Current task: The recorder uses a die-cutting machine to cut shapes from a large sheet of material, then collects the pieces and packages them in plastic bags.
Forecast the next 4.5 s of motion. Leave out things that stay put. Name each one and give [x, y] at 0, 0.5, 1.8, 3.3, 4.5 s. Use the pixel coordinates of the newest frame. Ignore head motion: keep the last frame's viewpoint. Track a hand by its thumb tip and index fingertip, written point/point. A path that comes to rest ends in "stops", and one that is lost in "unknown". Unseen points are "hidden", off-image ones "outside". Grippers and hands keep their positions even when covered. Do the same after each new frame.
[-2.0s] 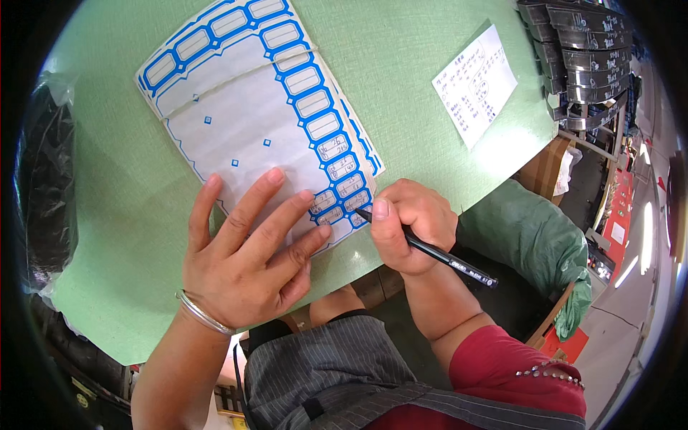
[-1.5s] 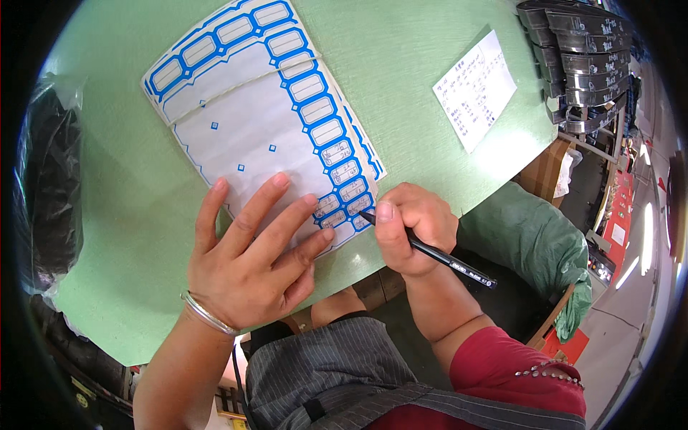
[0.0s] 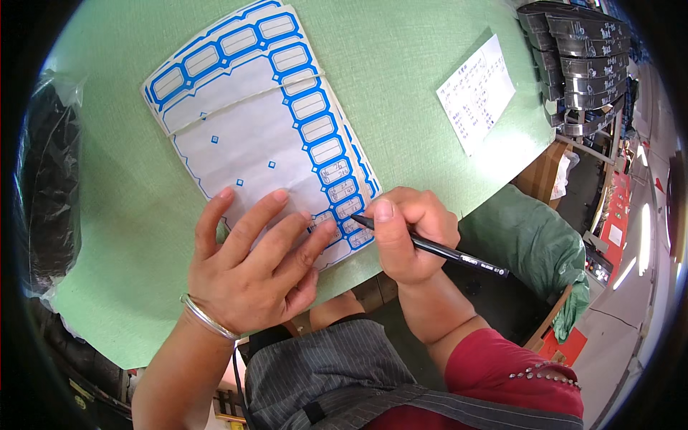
black pen: [430, 246] [426, 243] [412, 250] [415, 247] [421, 245]
right hand: [372, 204]/[389, 220] [367, 197]/[388, 219] [353, 208]/[376, 223] [359, 201]/[379, 220] [367, 201]/[384, 219]

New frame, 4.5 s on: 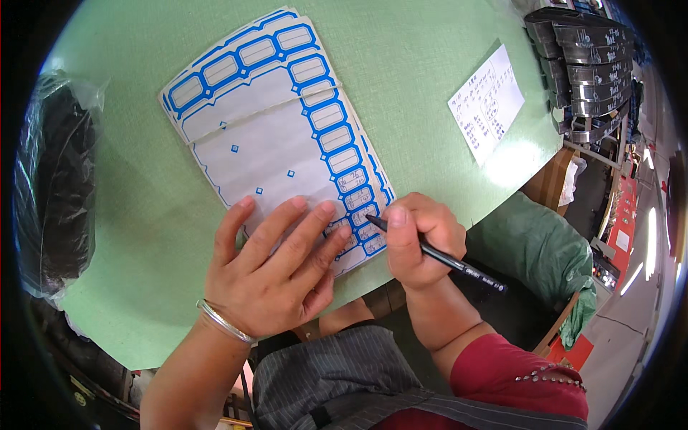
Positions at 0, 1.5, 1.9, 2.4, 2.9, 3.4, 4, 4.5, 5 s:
black pen: [435, 253] [445, 230] [437, 239] [434, 240] [436, 241] [438, 238] [435, 240] [441, 239] [434, 228]
left hand: [322, 266]/[338, 234] [317, 269]/[335, 223] stops
right hand: [383, 210]/[400, 227] [391, 182]/[403, 204] [374, 186]/[396, 213] [372, 189]/[396, 214] [372, 190]/[395, 215] [382, 188]/[396, 207] [376, 188]/[396, 213] [382, 188]/[400, 213] [367, 178]/[388, 201]

